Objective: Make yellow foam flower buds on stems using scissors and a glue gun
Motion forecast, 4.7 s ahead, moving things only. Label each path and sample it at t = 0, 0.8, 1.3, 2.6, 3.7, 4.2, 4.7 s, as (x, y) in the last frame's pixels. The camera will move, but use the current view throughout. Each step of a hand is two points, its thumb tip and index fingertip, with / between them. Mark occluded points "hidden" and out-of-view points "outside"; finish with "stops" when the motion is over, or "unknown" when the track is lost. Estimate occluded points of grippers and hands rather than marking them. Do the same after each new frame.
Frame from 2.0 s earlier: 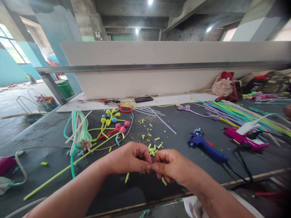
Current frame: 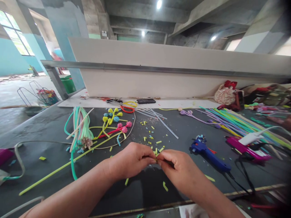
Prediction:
yellow foam stem with knotted bud: (157, 160) (156, 160) (155, 161) (153, 158) (157, 157) (159, 164) (157, 166)
left hand: (155, 162)/(156, 165) (152, 161)/(152, 167) (153, 162)/(153, 166) (150, 156)/(148, 162) (148, 144)/(145, 146) (153, 153)/(149, 158) (148, 163)/(148, 167)
right hand: (160, 160)/(159, 171) (160, 161)/(158, 169) (159, 161)/(159, 169) (161, 161)/(154, 165) (171, 178)/(158, 176) (168, 158)/(167, 169) (166, 164)/(170, 178)

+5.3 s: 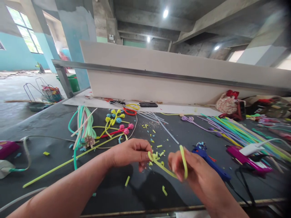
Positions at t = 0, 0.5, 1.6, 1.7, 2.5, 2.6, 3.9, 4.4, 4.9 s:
yellow foam stem with knotted bud: (167, 171) (157, 163) (154, 172) (154, 171) (156, 173) (156, 173) (157, 162) (155, 160) (156, 155)
left hand: (155, 156)/(149, 159) (152, 161)/(147, 164) (158, 173)/(151, 179) (157, 160)/(155, 174) (157, 179)/(157, 178) (154, 177)/(156, 179) (152, 151)/(150, 152) (153, 152)/(151, 153) (157, 150)/(154, 153)
right hand: (179, 151)/(174, 170) (160, 166)/(165, 175) (160, 170)/(158, 177) (161, 169)/(160, 176) (165, 170)/(158, 175) (164, 170)/(158, 176) (169, 193)/(159, 175) (150, 171)/(151, 164) (156, 157)/(159, 163)

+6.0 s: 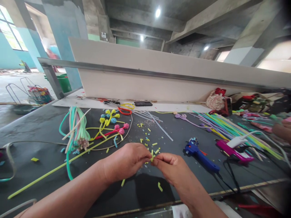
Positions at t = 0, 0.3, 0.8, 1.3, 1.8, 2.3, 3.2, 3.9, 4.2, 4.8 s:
yellow foam stem with knotted bud: (152, 159) (152, 162) (153, 166) (155, 156) (145, 179) (147, 184) (141, 181) (123, 186) (123, 185) (124, 177)
left hand: (150, 158)/(152, 163) (148, 160)/(151, 166) (149, 166)/(151, 170) (155, 155)/(152, 160) (155, 152)/(150, 158) (156, 160)/(150, 163) (150, 160)/(151, 160) (152, 161)/(150, 164) (148, 159)/(148, 164) (154, 157)/(152, 157)
right hand: (152, 158)/(153, 168) (153, 165)/(153, 171) (156, 168)/(156, 172) (153, 156)/(154, 161) (154, 156)/(151, 157) (154, 158)/(154, 159) (156, 156)/(155, 159) (154, 157)/(153, 162) (158, 154)/(153, 154) (158, 158)/(160, 168)

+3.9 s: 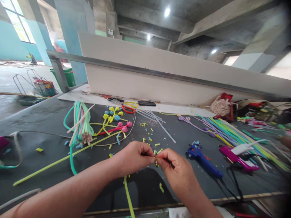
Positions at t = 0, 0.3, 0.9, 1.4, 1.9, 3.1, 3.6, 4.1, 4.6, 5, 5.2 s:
yellow foam stem with knotted bud: (126, 183) (125, 183) (128, 175) (149, 179) (167, 173) (173, 181) (171, 177) (156, 144) (162, 146) (159, 146) (158, 146)
left hand: (156, 161)/(153, 164) (151, 159)/(152, 164) (158, 158)/(156, 158) (153, 157)/(164, 154) (153, 170)/(161, 176) (158, 180)/(161, 183) (158, 179)/(163, 188) (143, 129)/(144, 132) (155, 153)/(160, 156) (157, 154)/(157, 161) (158, 156)/(160, 163)
right hand: (158, 157)/(157, 163) (162, 155)/(157, 155) (162, 159)/(164, 169) (167, 152)/(172, 160) (158, 152)/(164, 161) (157, 149)/(158, 157) (146, 162)/(152, 170) (172, 164)/(170, 172) (168, 148)/(168, 154) (161, 148)/(160, 151) (160, 148)/(159, 150)

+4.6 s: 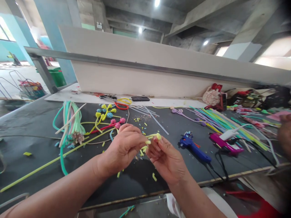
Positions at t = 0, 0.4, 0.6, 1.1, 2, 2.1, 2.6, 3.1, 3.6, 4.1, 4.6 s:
yellow foam stem with knotted bud: (151, 137) (149, 138) (149, 138) (151, 146) (145, 144) (144, 145) (142, 147) (140, 145) (143, 145) (141, 145) (139, 150)
left hand: (144, 144)/(150, 147) (147, 146)/(148, 152) (148, 148)/(150, 154) (153, 155)/(151, 156) (147, 148)/(143, 148) (145, 148)/(142, 146) (142, 148)/(141, 147) (141, 142)/(140, 137) (146, 154)/(146, 143) (143, 149)/(142, 142) (142, 139)/(139, 143)
right hand: (158, 139)/(157, 144) (151, 139)/(151, 143) (151, 139)/(150, 141) (152, 140)/(150, 142) (150, 142)/(147, 144) (150, 142)/(145, 144) (148, 144)/(145, 147) (146, 147)/(140, 151) (148, 145)/(144, 148) (145, 147)/(141, 150) (142, 149)/(142, 154)

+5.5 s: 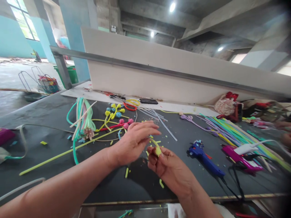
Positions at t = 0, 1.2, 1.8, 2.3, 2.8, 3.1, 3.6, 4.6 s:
yellow foam stem with knotted bud: (156, 146) (137, 160) (157, 141) (163, 153) (157, 153) (153, 137) (154, 147) (152, 142)
left hand: (147, 139)/(161, 134) (151, 149)/(146, 155) (154, 145)/(154, 152) (158, 156)/(154, 163) (151, 155)/(148, 157) (152, 140)/(149, 147) (154, 148)/(150, 156) (151, 142)/(147, 149)
right hand: (159, 155)/(154, 151) (152, 149)/(152, 150) (152, 151)/(149, 152) (151, 158)/(150, 157) (150, 161)/(154, 160) (161, 146)/(154, 150) (146, 160)/(152, 170) (149, 161)/(148, 162)

